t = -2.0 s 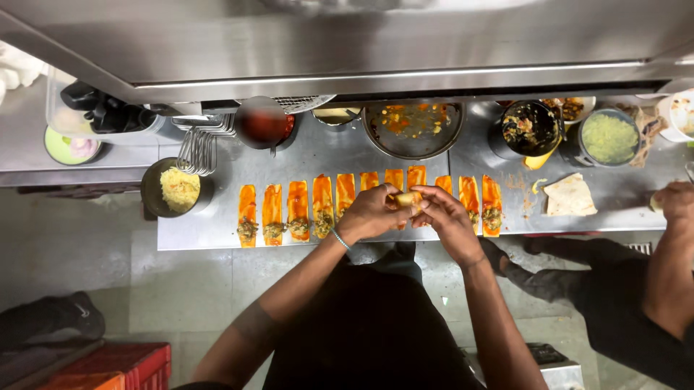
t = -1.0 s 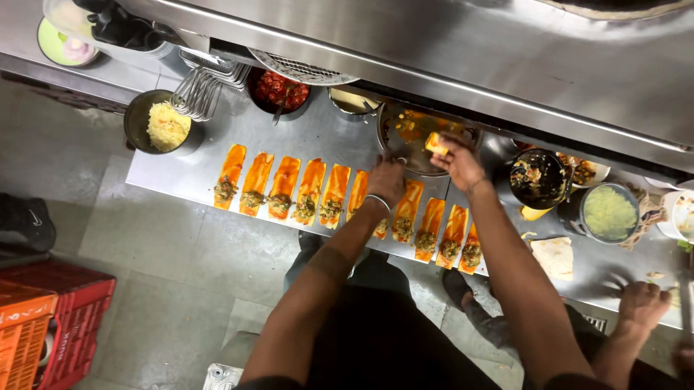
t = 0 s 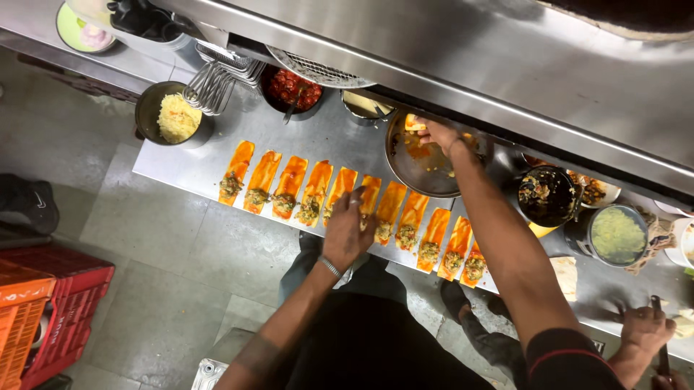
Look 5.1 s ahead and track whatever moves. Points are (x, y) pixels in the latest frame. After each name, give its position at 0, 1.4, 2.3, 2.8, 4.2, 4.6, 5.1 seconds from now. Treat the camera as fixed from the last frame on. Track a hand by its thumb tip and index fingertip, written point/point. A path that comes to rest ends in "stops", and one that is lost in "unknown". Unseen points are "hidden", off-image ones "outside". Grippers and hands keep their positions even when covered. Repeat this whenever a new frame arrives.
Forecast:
sauced zucchini strip with filling: (475, 265) (475, 265) (497, 260) stops
left hand: (374, 215)/(364, 187) (437, 298)/(441, 288) (461, 288)/(465, 281) (471, 272)/(475, 267) (482, 268)/(480, 262) (484, 256)/(483, 252) (484, 255)/(482, 247)
right hand: (404, 108)/(405, 108) (492, 278)/(495, 265) (484, 288)/(489, 285) (488, 277)/(492, 269) (492, 269)/(492, 262) (494, 259)/(500, 248) (485, 272)/(490, 256)

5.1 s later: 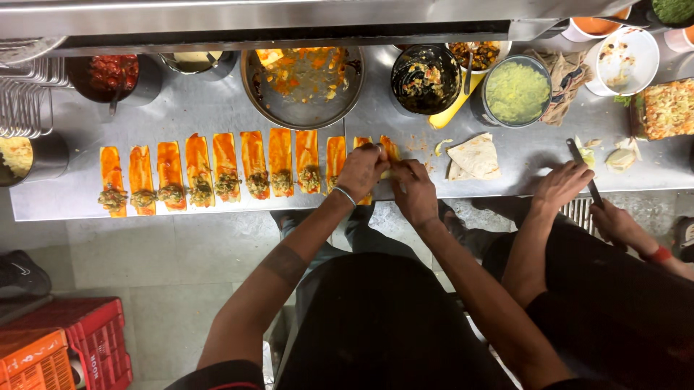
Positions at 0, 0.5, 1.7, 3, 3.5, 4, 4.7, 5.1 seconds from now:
left hand: (390, 164)/(386, 157) (385, 177)/(387, 169) (389, 173)/(386, 163) (391, 171)/(388, 161) (393, 165)/(386, 158) (389, 172)/(389, 153) (390, 161)/(388, 145) (388, 154)/(384, 141)
right hand: (394, 180)/(391, 162) (391, 178)/(391, 161) (401, 175)/(401, 162) (393, 176)/(391, 160) (391, 180)/(392, 158) (389, 178)/(387, 157) (391, 168)/(392, 150) (389, 166)/(390, 146)

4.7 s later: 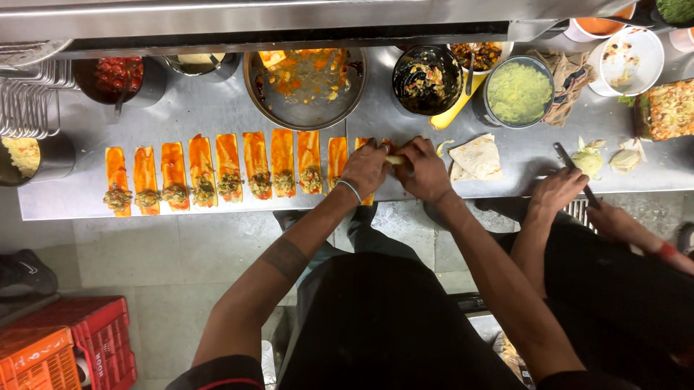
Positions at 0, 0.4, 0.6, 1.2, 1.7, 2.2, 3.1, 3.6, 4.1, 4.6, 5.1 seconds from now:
sauced zucchini strip with filling: (394, 159) (395, 157) (393, 152) (392, 138) (390, 139) (374, 151) (306, 169) (300, 145) (287, 88) (278, 74) (278, 74)
left hand: (392, 161)/(390, 145) (390, 154)/(386, 140) (387, 161)/(387, 141) (387, 141)/(386, 124) (392, 146)/(386, 140) (371, 148)/(378, 148) (298, 164)/(314, 169) (297, 156)/(293, 142) (255, 134)/(261, 131) (233, 174)/(245, 171) (289, 186)/(295, 175)
right hand: (392, 167)/(393, 150) (391, 165)/(391, 145) (392, 157)/(391, 139) (386, 143)/(385, 118) (397, 117)/(386, 131) (369, 172)/(370, 129) (298, 187)/(301, 150) (294, 145)/(291, 137) (276, 71)/(278, 69) (269, 51)/(275, 47) (325, 91)/(324, 83)

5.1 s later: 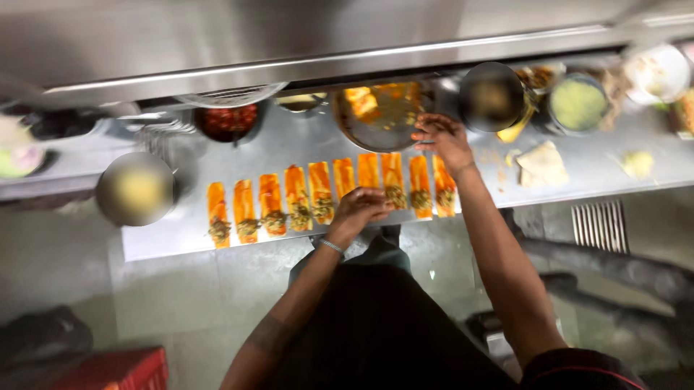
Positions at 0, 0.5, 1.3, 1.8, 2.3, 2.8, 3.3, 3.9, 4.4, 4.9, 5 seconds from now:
left hand: (383, 204)/(383, 194) (446, 182)/(445, 174) (437, 219)/(440, 209) (436, 223)/(434, 217) (443, 190)/(440, 188) (450, 184)/(442, 181) (438, 185)/(439, 182) (442, 181)/(440, 176) (442, 198)/(441, 186) stops
right hand: (421, 116)/(415, 109) (481, 215)/(476, 210) (451, 225)/(455, 211) (454, 215)/(455, 211) (454, 190)/(456, 184) (454, 181)/(456, 176) (453, 184)/(453, 178) (449, 198)/(445, 180) stops

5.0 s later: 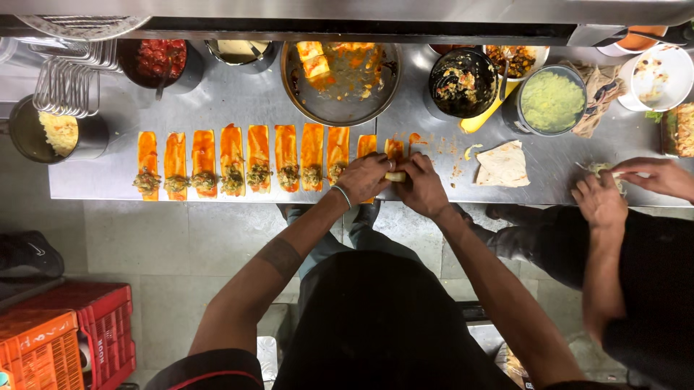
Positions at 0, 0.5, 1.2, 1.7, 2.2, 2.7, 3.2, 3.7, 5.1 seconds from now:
sauced zucchini strip with filling: (396, 171) (395, 168) (396, 163) (396, 159) (398, 145) (404, 138) (413, 143) (421, 157) (319, 82)
left hand: (390, 182)/(391, 169) (396, 171)/(391, 161) (393, 171)/(390, 157) (393, 166)/(391, 150) (392, 152)/(392, 139) (395, 153)/(400, 132) (409, 144)/(410, 147) (419, 156)/(424, 157) (278, 201)/(278, 185)
right hand: (395, 182)/(394, 167) (395, 180)/(395, 161) (396, 174)/(397, 155) (396, 169)/(398, 148) (401, 158)/(399, 132) (393, 131)/(405, 117) (402, 167)/(417, 116) (413, 172)/(426, 131) (310, 71)/(320, 60)

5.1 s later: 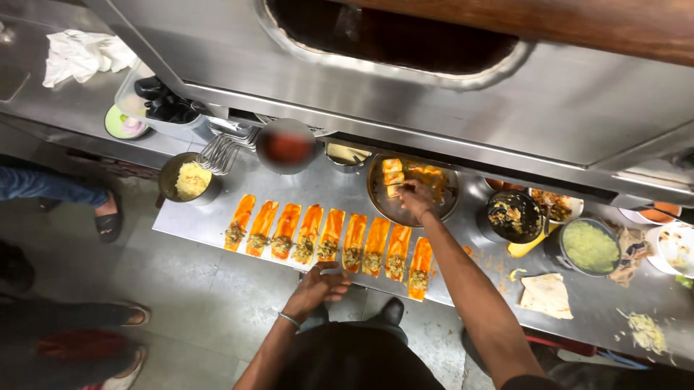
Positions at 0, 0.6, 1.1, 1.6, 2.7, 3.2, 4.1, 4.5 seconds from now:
left hand: (338, 279)/(337, 264) (362, 288)/(359, 275) (399, 310)/(402, 299) (401, 305)/(404, 300) (415, 290)/(411, 283) (414, 275)/(416, 271) (423, 262)/(422, 257) (420, 260)/(421, 254)
right hand: (391, 182)/(398, 176) (409, 190)/(411, 173) (428, 307)/(430, 292) (422, 311)/(422, 298) (428, 288)/(430, 282) (427, 273)/(428, 267) (427, 264)/(428, 253) (421, 277)/(420, 261)

